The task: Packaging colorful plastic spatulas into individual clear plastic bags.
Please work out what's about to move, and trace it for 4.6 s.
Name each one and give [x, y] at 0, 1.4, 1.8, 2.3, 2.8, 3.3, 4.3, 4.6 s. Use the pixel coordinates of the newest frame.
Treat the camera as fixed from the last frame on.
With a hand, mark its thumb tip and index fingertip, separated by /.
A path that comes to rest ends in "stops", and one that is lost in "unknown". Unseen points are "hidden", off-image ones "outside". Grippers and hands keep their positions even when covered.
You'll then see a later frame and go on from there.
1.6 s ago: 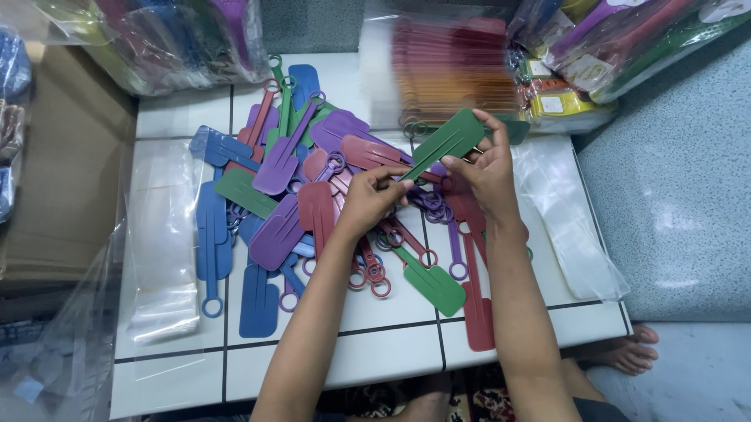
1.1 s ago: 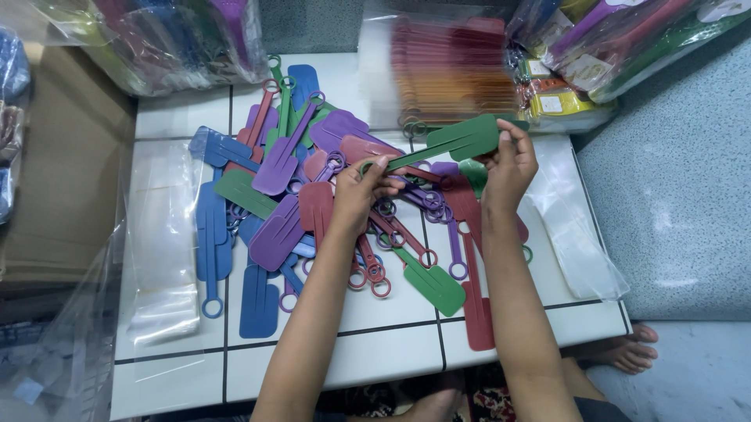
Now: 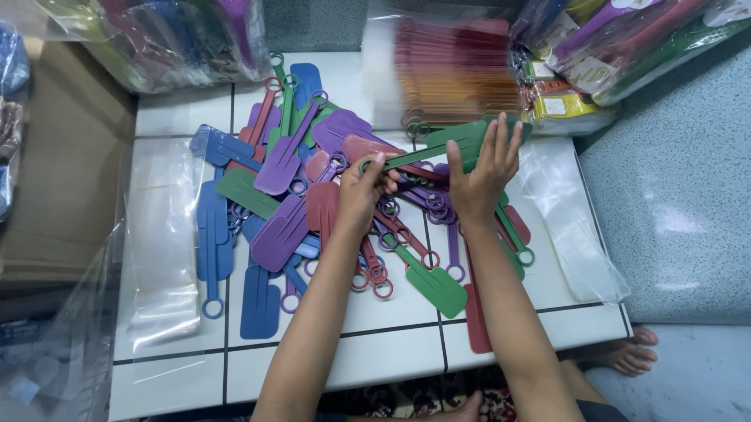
green plastic spatula: [434, 150] [431, 153] [430, 152] [443, 151] [444, 156] [410, 156] [429, 148] [427, 146]
left hand: [379, 155]/[392, 153] [392, 162]/[370, 155] [374, 154]/[370, 143] [401, 167]/[407, 150] [403, 169]/[409, 148] [390, 159]/[308, 138] [353, 155]/[360, 134] [358, 155]/[366, 135]
right hand: [447, 142]/[488, 119] [491, 144]/[502, 130] [488, 143]/[497, 130] [434, 148]/[511, 123] [455, 140]/[509, 131] [478, 140]/[452, 143] [498, 145]/[492, 127] [424, 151]/[491, 119]

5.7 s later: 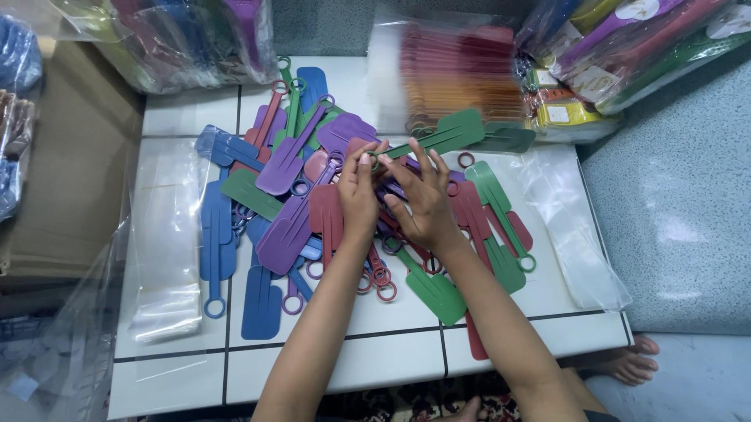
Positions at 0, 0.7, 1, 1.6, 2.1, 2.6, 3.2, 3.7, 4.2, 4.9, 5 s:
green plastic spatula: [428, 141] [431, 154] [431, 168] [426, 154] [431, 157] [428, 167] [430, 168] [431, 154] [452, 176] [445, 208] [442, 213]
left hand: [363, 156]/[373, 142] [359, 158]/[376, 150] [357, 157]/[375, 150] [434, 185]/[436, 157] [399, 165]/[361, 136] [420, 176]/[423, 151] [400, 162]/[378, 148] [387, 161]/[377, 159] [411, 179]/[402, 180] [392, 184]/[388, 203] [396, 186]/[391, 205]
right hand: [384, 194]/[383, 156] [439, 151]/[479, 125] [464, 144]/[487, 131] [492, 152]/[473, 159] [504, 151]/[483, 159] [495, 162]/[474, 168] [504, 171]/[483, 172] [474, 150]/[490, 139] [533, 168]/[516, 131] [514, 177]/[477, 122] [512, 177]/[471, 121]

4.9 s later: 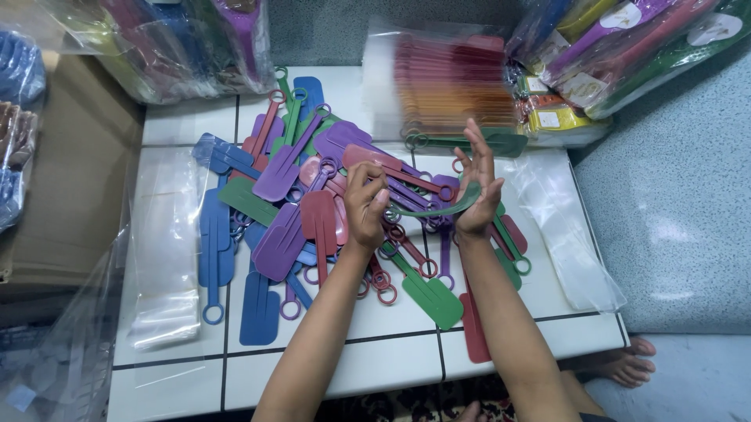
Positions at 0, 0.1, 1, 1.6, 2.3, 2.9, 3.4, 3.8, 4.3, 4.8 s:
green plastic spatula: [439, 212] [436, 217] [451, 168] [434, 144] [431, 188] [437, 193] [424, 171] [419, 169] [420, 170] [422, 177]
left hand: [386, 189]/[383, 207] [390, 191]/[387, 210] [408, 181]/[388, 151] [410, 196]/[371, 145] [372, 180]/[379, 163] [412, 183]/[414, 174] [373, 160]/[389, 164] [367, 159]/[382, 163] stops
right hand: [505, 180]/[468, 127] [503, 180]/[463, 126] [529, 168]/[503, 117] [473, 176]/[486, 120] [515, 153]/[468, 157] [514, 142]/[496, 175] [508, 157]/[510, 148] [498, 173]/[511, 158] [508, 166]/[531, 157] [514, 173]/[533, 157]

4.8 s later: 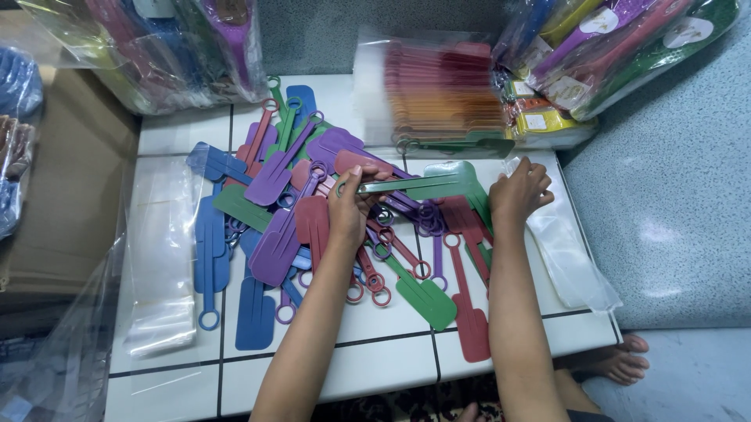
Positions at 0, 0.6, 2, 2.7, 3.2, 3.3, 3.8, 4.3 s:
green plastic spatula: [413, 183] [417, 191] [398, 191] [381, 171] [393, 176] [392, 174] [393, 165] [389, 163]
clear plastic bag: [561, 232] [514, 219] [426, 210] [416, 214] [477, 161] [501, 149] stops
left hand: [355, 166]/[372, 169] [362, 169]/[377, 166] [347, 167]/[370, 154] [329, 165]/[345, 145] [336, 163]/[360, 154] [334, 163]/[359, 154] [357, 169]/[363, 156] [362, 170]/[358, 159]
right hand: [505, 178]/[523, 161] [471, 148]/[476, 156] [411, 201]/[411, 186] [416, 234]/[416, 235] [460, 159]/[458, 155] [461, 161]/[465, 157] [478, 153]/[481, 151] [477, 148]/[474, 151]

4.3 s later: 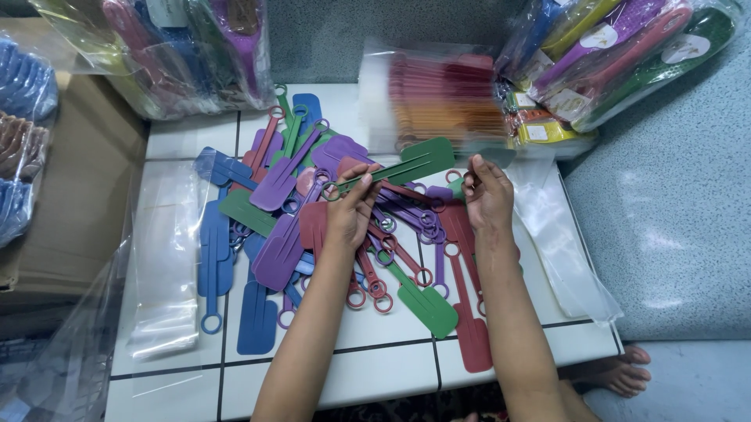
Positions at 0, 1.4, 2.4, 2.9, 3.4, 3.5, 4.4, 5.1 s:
green plastic spatula: [393, 170] [397, 173] [402, 179] [438, 162] [440, 162] [440, 162] [456, 168] [450, 172]
clear plastic bag: [505, 162] [502, 162] [475, 163] [478, 153] [477, 157] [477, 157] [484, 163] [475, 170]
left hand: [366, 177]/[363, 166] [372, 178]/[370, 168] [377, 179]/[375, 169] [363, 173]/[363, 166] [370, 177]/[367, 170] [371, 177]/[368, 171] [384, 182]/[380, 176] [379, 180]/[373, 172]
right hand: [479, 157]/[477, 159] [475, 156]/[474, 170] [429, 170]/[437, 185] [469, 158]/[477, 174] [456, 162]/[463, 176] [457, 162]/[463, 176] [418, 178]/[421, 194] [535, 156]/[502, 166]

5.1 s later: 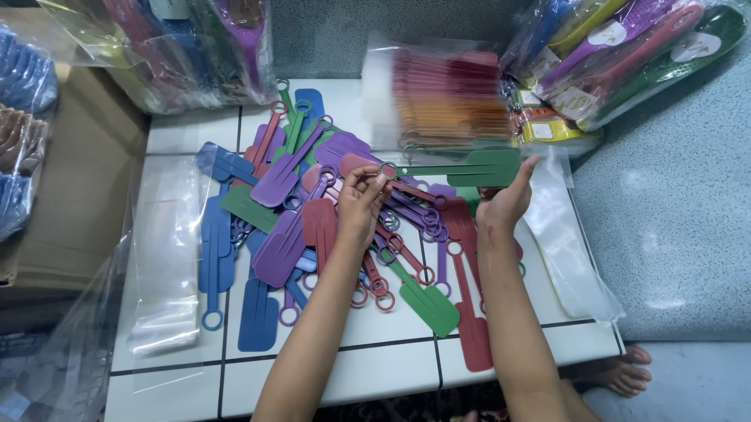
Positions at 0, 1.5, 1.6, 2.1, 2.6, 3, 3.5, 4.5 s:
green plastic spatula: [453, 170] [481, 169] [481, 169] [467, 155] [486, 151] [487, 150] [467, 178] [470, 177]
clear plastic bag: [479, 168] [458, 171] [458, 172] [446, 159] [470, 145] [470, 142] [453, 179] [454, 178]
left hand: [382, 177]/[375, 169] [395, 181]/[399, 174] [397, 181]/[400, 173] [394, 184]/[382, 164] [385, 180]/[369, 159] [387, 180]/[375, 162] [388, 179]/[379, 166] [384, 187]/[388, 180]
right hand: [540, 155]/[507, 164] [510, 157]/[463, 162] [510, 156]/[464, 163] [463, 159]/[466, 164] [480, 164]/[479, 167] [479, 163]/[474, 175] [480, 165]/[480, 171] [468, 189]/[466, 165]

